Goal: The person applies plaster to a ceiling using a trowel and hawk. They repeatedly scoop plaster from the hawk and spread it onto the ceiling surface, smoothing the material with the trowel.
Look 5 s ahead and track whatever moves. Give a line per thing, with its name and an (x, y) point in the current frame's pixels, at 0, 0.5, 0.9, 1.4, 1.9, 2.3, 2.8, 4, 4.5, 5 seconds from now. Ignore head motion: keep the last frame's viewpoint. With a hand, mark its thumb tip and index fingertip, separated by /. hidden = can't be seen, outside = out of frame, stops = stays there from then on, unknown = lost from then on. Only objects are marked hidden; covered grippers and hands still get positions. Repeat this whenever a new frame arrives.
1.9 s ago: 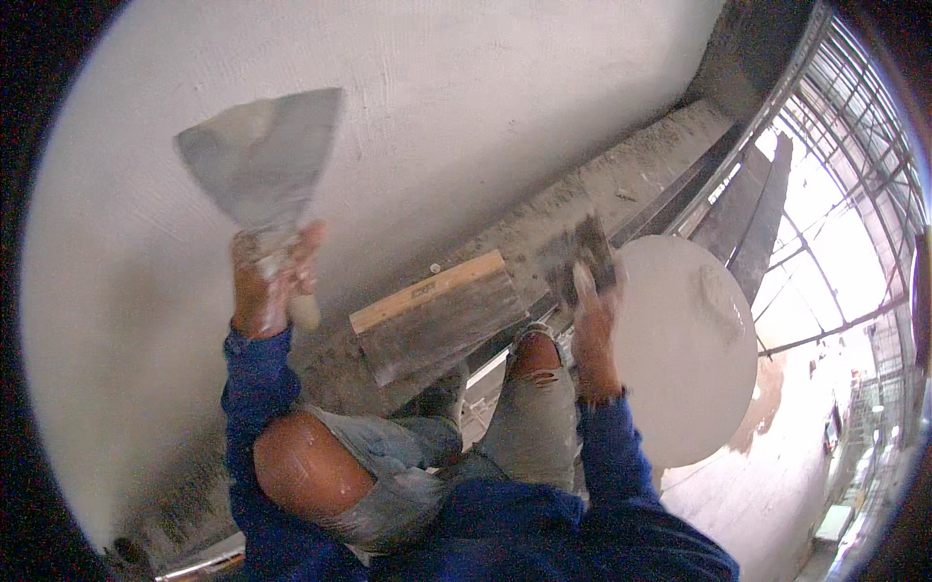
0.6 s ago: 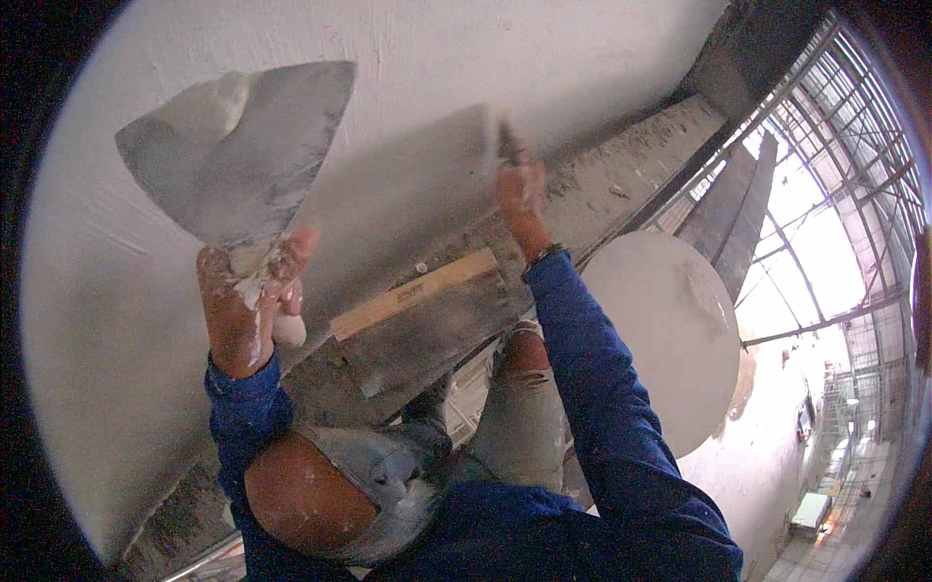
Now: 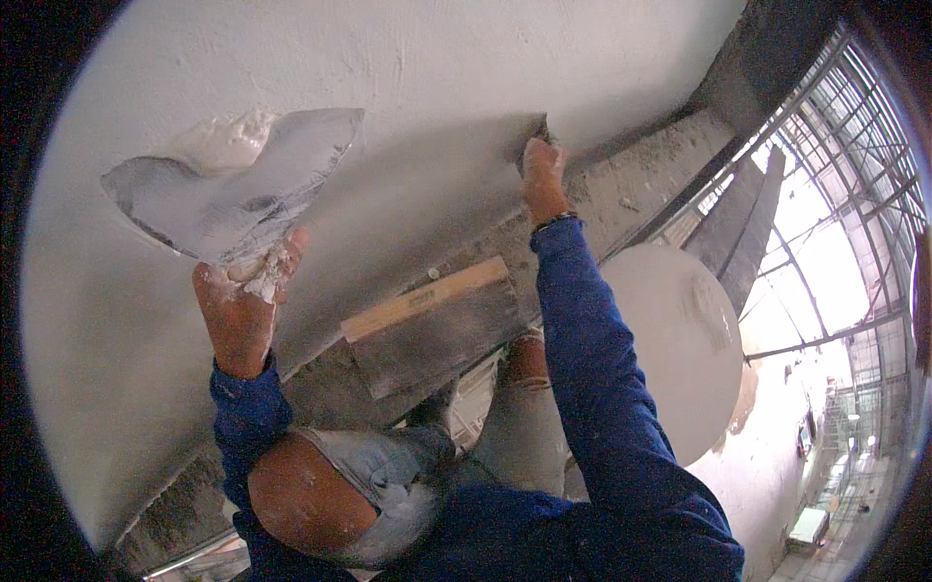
wide triangular putty knife: (240, 204) (319, 244) (372, 230) (300, 223) (252, 226) (265, 227) (241, 212) (234, 202) (196, 217) (189, 225)
small rectangular steel scraper: (534, 141) (394, 285) (444, 262) (516, 142) (498, 146) (438, 177) (503, 139) (461, 154) (510, 124) (527, 146)
left hand: (279, 248)/(268, 223) (294, 258)/(283, 233) (326, 269)/(317, 243) (277, 257)/(258, 234) (254, 265)/(236, 251) (260, 263)/(247, 252) (258, 253)/(247, 241) (264, 247)/(259, 229) (232, 253)/(227, 237) (232, 274)/(226, 258)
right hand: (510, 150)/(514, 136) (441, 260)/(417, 246) (495, 255)/(469, 242) (513, 155)/(521, 151) (490, 170)/(491, 159) (443, 191)/(436, 189) (468, 171)/(472, 151) (455, 176)/(468, 154) (493, 139)/(498, 119) (498, 178)/(500, 153)

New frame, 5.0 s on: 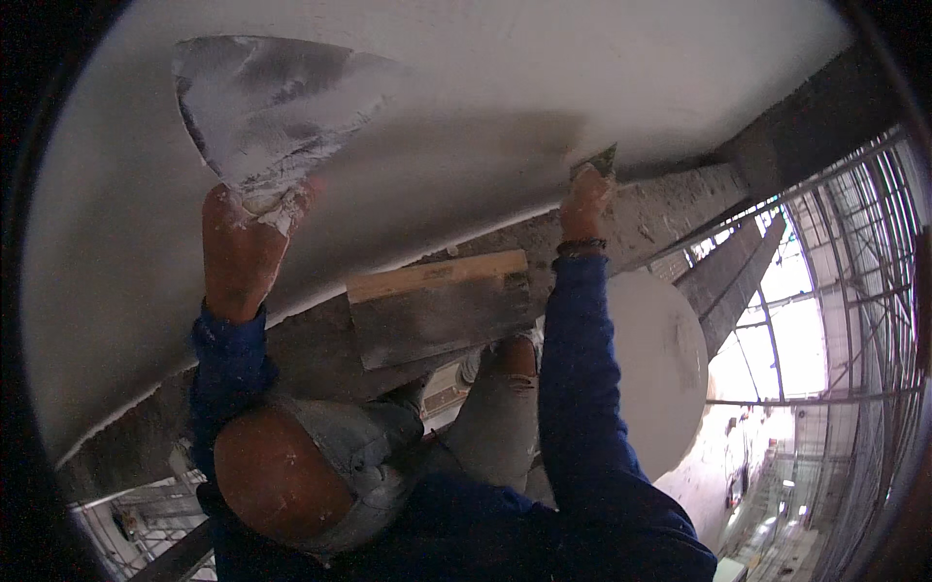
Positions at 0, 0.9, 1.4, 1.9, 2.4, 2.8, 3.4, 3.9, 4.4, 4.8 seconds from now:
wide triangular putty knife: (271, 131) (243, 127) (239, 139) (248, 149) (399, 199) (364, 165) (355, 172) (350, 161) (343, 148) (315, 165)
small rectangular steel scraper: (594, 166) (445, 190) (463, 191) (442, 116) (582, 213) (533, 276) (369, 280) (353, 269) (350, 257) (334, 269)
left hand: (303, 198)/(302, 180) (282, 179)/(272, 165) (282, 204)/(279, 190) (293, 218)/(281, 206) (371, 267)/(382, 259) (378, 264)/(373, 231) (367, 242)/(374, 217) (363, 239)/(355, 212) (366, 234)/(357, 213) (342, 232)/(336, 211)
right hand: (559, 186)/(566, 164) (448, 227)/(436, 175) (461, 219)/(451, 171) (441, 147)/(427, 96) (504, 286)/(526, 233) (509, 299)/(520, 262) (377, 331)/(376, 277) (362, 306)/(373, 253) (366, 285)/(377, 233) (352, 295)/(351, 247)

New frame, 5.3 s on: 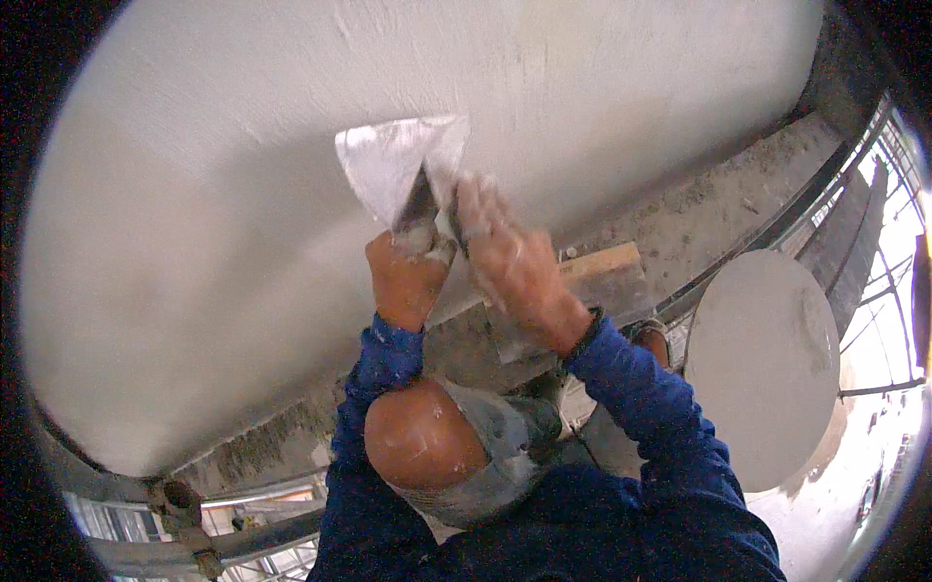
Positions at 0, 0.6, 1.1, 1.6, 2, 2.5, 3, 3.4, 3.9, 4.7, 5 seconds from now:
wide triangular putty knife: (403, 178) (402, 177) (411, 177) (410, 181) (410, 184) (420, 183) (419, 192) (456, 212) (522, 242) (553, 289) (510, 225)
small rectangular steel scraper: (451, 207) (452, 214) (476, 206) (479, 189) (475, 204) (477, 220) (508, 180) (495, 158) (686, 180) (592, 234) (664, 211)
left hand: (447, 232)/(436, 221) (452, 242)/(447, 227) (455, 254)/(447, 241) (449, 251)/(440, 234) (456, 250)/(444, 246) (455, 254)/(456, 243) (455, 264)/(450, 261) (474, 265)/(464, 268) (519, 324)/(519, 292) (522, 341)/(543, 305) (506, 297)/(500, 291)
right hand: (478, 241)/(472, 187) (488, 247)/(479, 192) (502, 236)/(496, 180) (504, 224)/(493, 167) (508, 238)/(488, 178) (508, 223)/(482, 183) (526, 208)/(502, 169) (521, 186)/(518, 176) (726, 140)/(680, 125) (586, 214)/(577, 206) (657, 235)/(656, 215)

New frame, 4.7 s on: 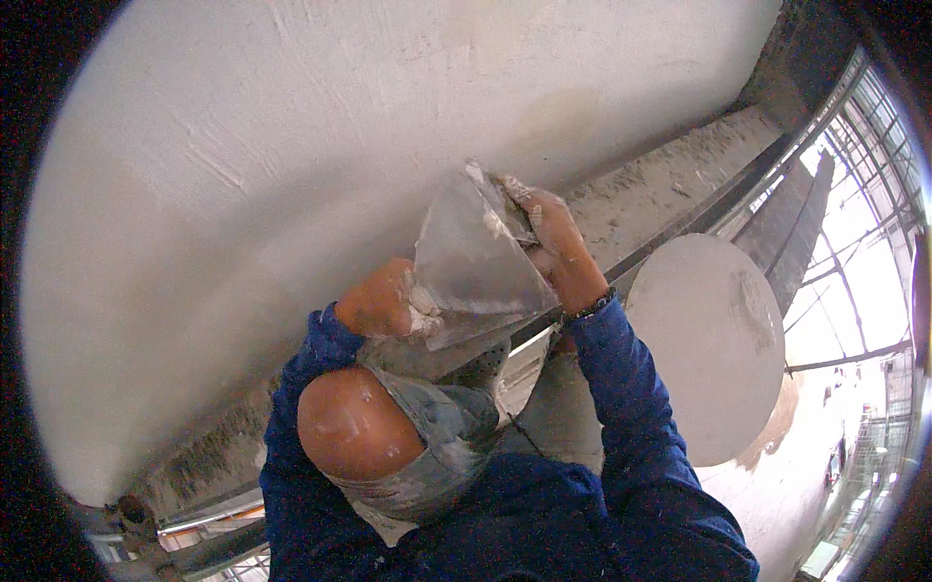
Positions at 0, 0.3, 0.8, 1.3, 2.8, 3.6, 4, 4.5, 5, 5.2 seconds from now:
wide triangular putty knife: (469, 269) (426, 208) (435, 242) (426, 258) (444, 245) (417, 222) (416, 220) (417, 199) (457, 295) (455, 320)
small rectangular steel scraper: (513, 215) (585, 185) (481, 230) (467, 221) (547, 211) (468, 214) (557, 187) (465, 271) (530, 301) (531, 334)
left hand: (439, 324)/(459, 287) (423, 281)/(418, 277) (422, 302)/(408, 291) (407, 298)/(400, 279) (429, 309)/(435, 276) (405, 298)/(396, 283) (396, 279)/(385, 273) (414, 267)/(405, 232) (428, 348)/(437, 314) (414, 370)/(408, 351)
right hand: (505, 195)/(497, 188) (577, 210)/(576, 190) (510, 264)/(477, 229) (498, 246)/(465, 216) (565, 215)/(561, 198) (503, 238)/(489, 205) (555, 197)/(557, 168) (475, 283)/(468, 246) (531, 314)/(539, 292) (530, 346)/(544, 319)

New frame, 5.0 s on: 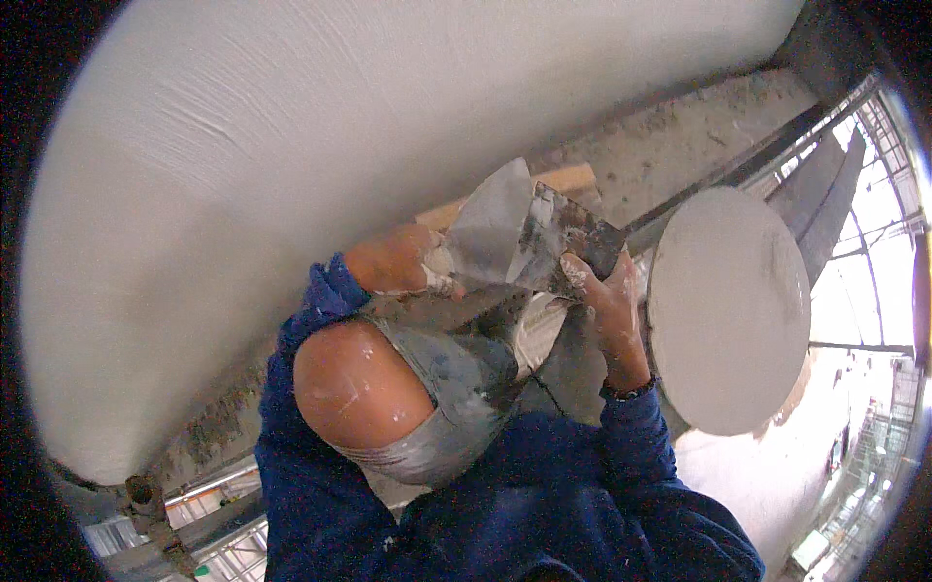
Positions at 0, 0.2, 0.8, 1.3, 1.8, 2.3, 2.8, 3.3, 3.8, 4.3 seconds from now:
wide triangular putty knife: (486, 236) (484, 263) (495, 295) (485, 299) (482, 306) (489, 310) (488, 313) (491, 309) stops
small rectangular steel scraper: (565, 244) (565, 280) (577, 285) (556, 318) (545, 321) (551, 308) (561, 300) (559, 294) (547, 290) (556, 278)
left hand: (455, 292)/(464, 256) (440, 315)/(433, 296) (452, 339)/(440, 327) (408, 329)/(399, 298) (400, 318)/(391, 300) (420, 319)/(404, 296) (419, 321)/(406, 305) (421, 317)/(406, 300) (420, 317)/(402, 301) (417, 309)/(405, 291)
right hand: (567, 258)/(575, 235) (565, 292)/(580, 264) (573, 291)/(602, 267) (556, 322)/(568, 319) (546, 316)/(550, 308) (552, 300)/(564, 280) (562, 294)/(564, 279) (560, 287)/(571, 273) (545, 285)/(553, 272) (558, 267)/(561, 256)

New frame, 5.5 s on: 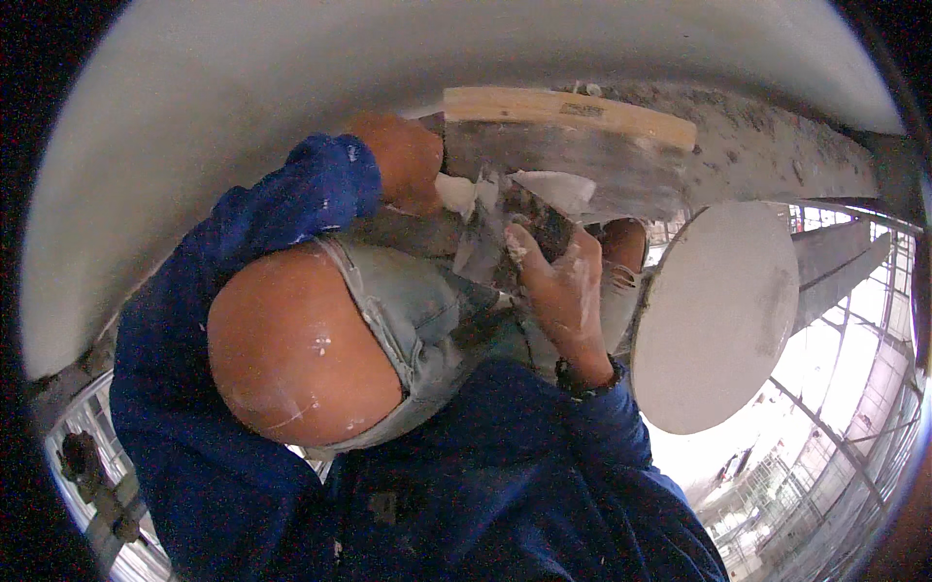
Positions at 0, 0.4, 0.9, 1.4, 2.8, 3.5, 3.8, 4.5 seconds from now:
wide triangular putty knife: (530, 189) (531, 194) (514, 200) (508, 215) (509, 209) (519, 210) (523, 207) (519, 192)
small rectangular steel scraper: (511, 236) (509, 242) (524, 259) (611, 244) (564, 273) (540, 301) (532, 276) (571, 248)
right hand: (516, 228)/(533, 207) (516, 237)/(531, 218) (540, 243)/(552, 215) (603, 232)/(609, 216) (555, 281)/(565, 258) (544, 295)/(556, 265) (537, 271)/(544, 239) (559, 243)/(562, 217)

